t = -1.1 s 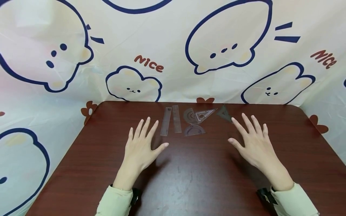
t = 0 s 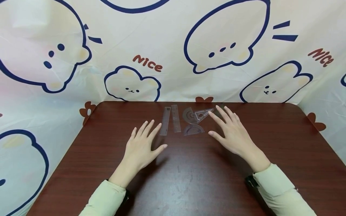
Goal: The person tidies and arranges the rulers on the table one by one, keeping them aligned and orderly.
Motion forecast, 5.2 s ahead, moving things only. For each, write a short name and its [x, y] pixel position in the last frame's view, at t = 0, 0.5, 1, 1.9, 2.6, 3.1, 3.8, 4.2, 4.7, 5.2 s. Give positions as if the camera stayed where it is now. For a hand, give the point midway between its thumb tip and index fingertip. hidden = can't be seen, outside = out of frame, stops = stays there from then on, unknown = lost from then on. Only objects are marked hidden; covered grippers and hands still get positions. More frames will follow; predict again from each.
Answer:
left hand: [160, 134] [159, 134] [154, 129] [153, 127] [158, 129] [159, 128] stops
right hand: [205, 122] [194, 121] [186, 118] [176, 110] [170, 111] [166, 109] [162, 110] [162, 110] [163, 109] [166, 107]

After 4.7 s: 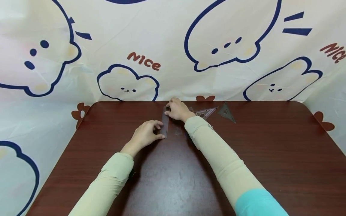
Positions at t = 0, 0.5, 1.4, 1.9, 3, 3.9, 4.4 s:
clear straight ruler with dark square mark: [164, 122] [165, 122] [166, 120] [165, 119] [155, 127] [141, 138] [133, 143]
left hand: [161, 131] [161, 131] [160, 131] [159, 130] [150, 139] [135, 150] [127, 154]
right hand: [162, 109] [165, 107] [164, 106] [163, 104] [153, 111] [141, 121] [135, 125]

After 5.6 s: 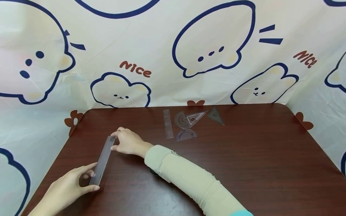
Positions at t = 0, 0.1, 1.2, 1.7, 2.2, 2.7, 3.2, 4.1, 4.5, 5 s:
clear straight ruler with dark square mark: [103, 161] [102, 162] [101, 167] stops
left hand: [96, 174] [95, 175] [94, 181] [94, 182] [96, 177] [103, 172] [110, 169] [126, 158] [133, 156] [141, 155]
right hand: [107, 143] [106, 144] [106, 150] [105, 151] [105, 148] [111, 146] [120, 141] [137, 132] [145, 129] [155, 127]

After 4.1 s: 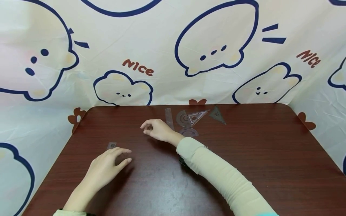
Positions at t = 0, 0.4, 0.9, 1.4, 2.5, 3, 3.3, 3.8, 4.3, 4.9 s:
left hand: [128, 156] [135, 154] [143, 152] [150, 148] [159, 136] [163, 134] [165, 134] [167, 132] stops
right hand: [139, 130] [147, 127] [157, 125] [162, 119] [164, 113] [163, 111] stops

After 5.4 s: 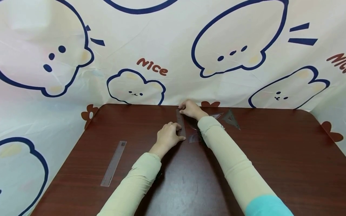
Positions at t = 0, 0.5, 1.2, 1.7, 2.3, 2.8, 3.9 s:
clear straight ruler with printed scale: [181, 124] [181, 123] [182, 122] [182, 122] [177, 125] [172, 128] [163, 138]
left hand: [180, 133] [179, 132] [178, 133] [176, 134] [172, 138] [166, 140] [156, 152]
right hand: [175, 110] [175, 110] [177, 106] [178, 105] [176, 109] [172, 110] [163, 120]

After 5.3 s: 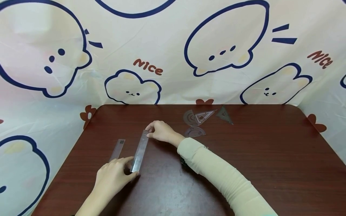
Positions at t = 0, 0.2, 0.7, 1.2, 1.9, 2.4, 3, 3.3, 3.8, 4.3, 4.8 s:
clear straight ruler with printed scale: [140, 152] [138, 152] [134, 156] [130, 158] [129, 159] [128, 160] [130, 156] stops
left hand: [133, 166] [131, 169] [126, 171] [121, 174] [121, 176] [121, 175] [124, 170] [127, 166] [131, 165] [134, 163] [138, 161]
right hand: [142, 133] [141, 134] [136, 137] [131, 140] [130, 142] [129, 143] [130, 141] [133, 139] [140, 136] [146, 135] [152, 134]

